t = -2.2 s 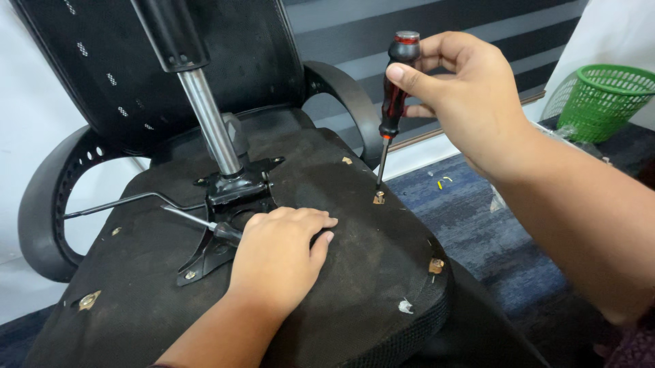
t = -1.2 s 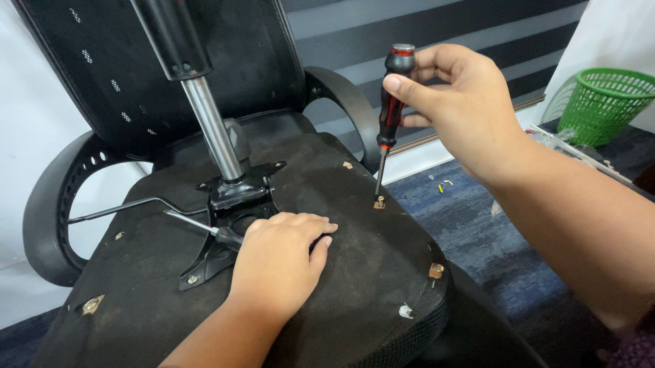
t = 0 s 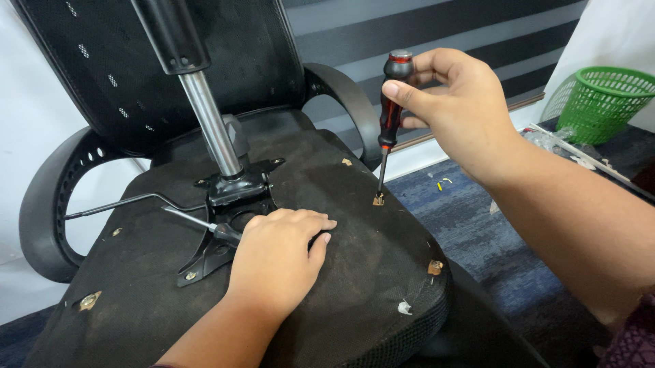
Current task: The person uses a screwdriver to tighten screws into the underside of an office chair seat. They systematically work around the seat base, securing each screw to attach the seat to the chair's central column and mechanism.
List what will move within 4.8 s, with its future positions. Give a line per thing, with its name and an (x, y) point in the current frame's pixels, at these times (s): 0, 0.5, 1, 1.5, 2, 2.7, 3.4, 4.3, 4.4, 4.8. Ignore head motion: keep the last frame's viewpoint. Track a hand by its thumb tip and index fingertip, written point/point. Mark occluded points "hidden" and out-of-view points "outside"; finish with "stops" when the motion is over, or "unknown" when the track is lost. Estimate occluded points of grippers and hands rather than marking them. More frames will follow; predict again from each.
right hand: (391, 87)/(394, 74) (394, 84)/(397, 72) (394, 86)/(398, 71) (395, 89)/(397, 75) (391, 93)/(406, 47) (389, 100)/(386, 49) (397, 71)/(390, 53) (388, 83)/(396, 68) (389, 69)/(394, 65) (376, 84)/(380, 65)

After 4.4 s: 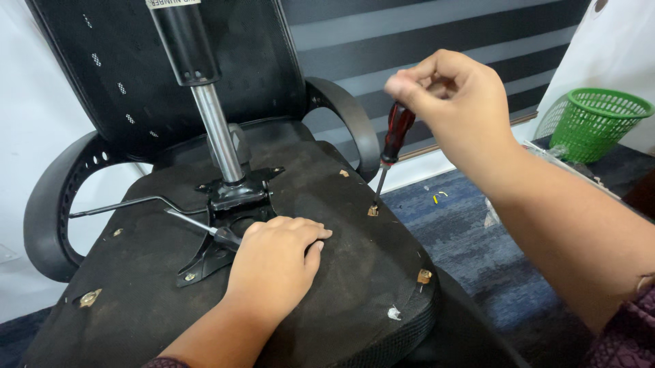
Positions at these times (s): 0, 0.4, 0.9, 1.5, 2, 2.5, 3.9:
left hand: (319, 246)/(326, 235) (319, 246)/(325, 237) (317, 246)/(326, 234) (319, 248)/(324, 239) (319, 247)/(324, 238) (319, 249)/(326, 236) (405, 96)/(385, 81)
right hand: (392, 83)/(397, 80) (379, 97)/(383, 79) (386, 87)/(393, 90) (400, 95)/(393, 70) (400, 93)/(386, 72) (388, 96)/(384, 79) (378, 215)/(383, 207)

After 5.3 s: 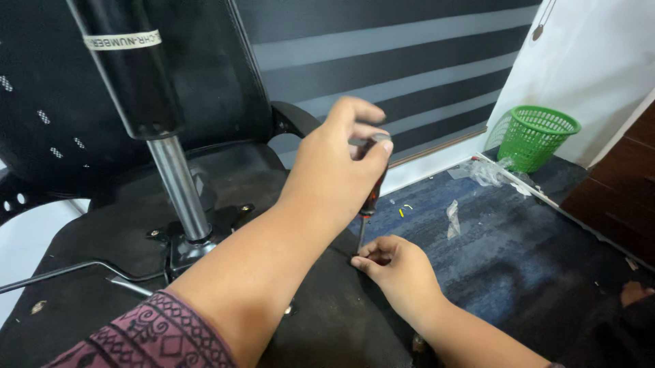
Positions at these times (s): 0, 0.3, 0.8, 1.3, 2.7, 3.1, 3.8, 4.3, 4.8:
red and black screwdriver: (374, 190) (363, 195) (355, 194) (349, 196) (329, 196) (345, 193) (357, 191) (377, 194) (381, 199)
black-handled screwdriver: (143, 291) (143, 291) (143, 291) (143, 291) (143, 291) (143, 291) (143, 291) (143, 291) (166, 334)
left hand: (393, 138)/(383, 114) (400, 156)/(375, 134) (369, 156)/(356, 142) (362, 156)/(346, 150) (322, 154)/(322, 140) (344, 150)/(340, 138) (362, 140)/(362, 131) (349, 175)/(334, 146) (363, 273)/(350, 264)
right hand: (356, 262)/(362, 260) (354, 263)/(361, 262) (354, 262)/(360, 262) (351, 261)/(356, 257) (357, 267)/(360, 260) (359, 269)/(361, 261) (354, 224)/(352, 180) (365, 194)/(375, 126) (386, 161)/(387, 141)

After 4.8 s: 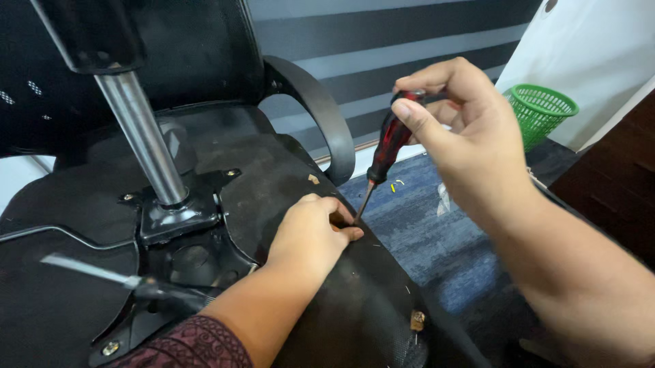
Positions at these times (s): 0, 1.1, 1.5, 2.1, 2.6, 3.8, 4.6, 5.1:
black-handled screwdriver: (148, 286) (20, 362) stops
small black screw: (353, 226) (354, 227) (354, 227) (352, 227) (351, 227) (343, 229) (342, 236) (343, 235)
left hand: (360, 235)/(347, 226) (352, 234)/(350, 222) (350, 233)/(348, 223) (348, 234)/(351, 223) (349, 231)/(352, 220) (311, 262)/(317, 215) stops
right hand: (399, 104)/(400, 83) (405, 105)/(402, 88) (417, 97)/(410, 86) (396, 110)/(397, 83) (406, 107)/(404, 85) (412, 107)/(411, 92) (393, 108)/(400, 99) (401, 105)/(411, 102)

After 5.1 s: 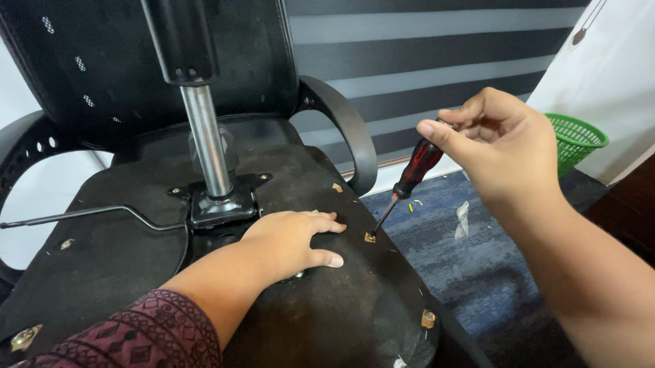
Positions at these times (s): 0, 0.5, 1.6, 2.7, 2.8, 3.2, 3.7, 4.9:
red and black screwdriver: (414, 172) (415, 170) (414, 172) (409, 171) (414, 173) (396, 176) (419, 174) (415, 178)
right hand: (429, 124)/(437, 122) (433, 122)/(443, 124) (441, 122)/(439, 114) (446, 129)/(444, 122) (437, 127)/(442, 118) (419, 135)/(416, 116) (435, 119)/(449, 120) (428, 119)/(445, 132)

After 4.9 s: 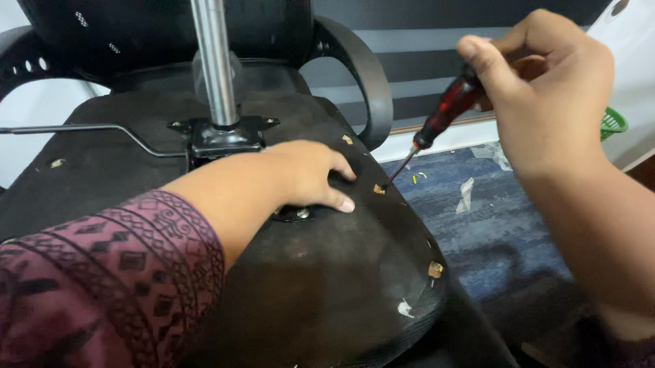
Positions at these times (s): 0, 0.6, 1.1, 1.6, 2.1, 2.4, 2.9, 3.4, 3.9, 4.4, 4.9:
red and black screwdriver: (441, 120) (420, 126) (427, 123) (423, 119) (428, 126) (425, 126) (422, 127) (430, 132) (440, 119) (429, 114) (439, 121)
left hand: (341, 211)/(344, 177) (455, 110)/(418, 100) (465, 120)/(432, 82) (449, 99)/(431, 76) (461, 105)/(438, 92) (449, 101)/(431, 75) (447, 103)/(422, 61) (463, 118)/(448, 90) (417, 156)/(407, 134) (385, 199)/(379, 185) (373, 200)/(373, 196)
right hand: (468, 48)/(484, 67) (449, 48)/(454, 51) (459, 56)/(457, 44) (465, 55)/(450, 40) (464, 56)/(461, 49) (454, 59)/(461, 54) (454, 65)/(447, 55) (460, 54)/(461, 57) (465, 53)/(471, 53) (455, 60)/(457, 41) (460, 59)/(470, 64)

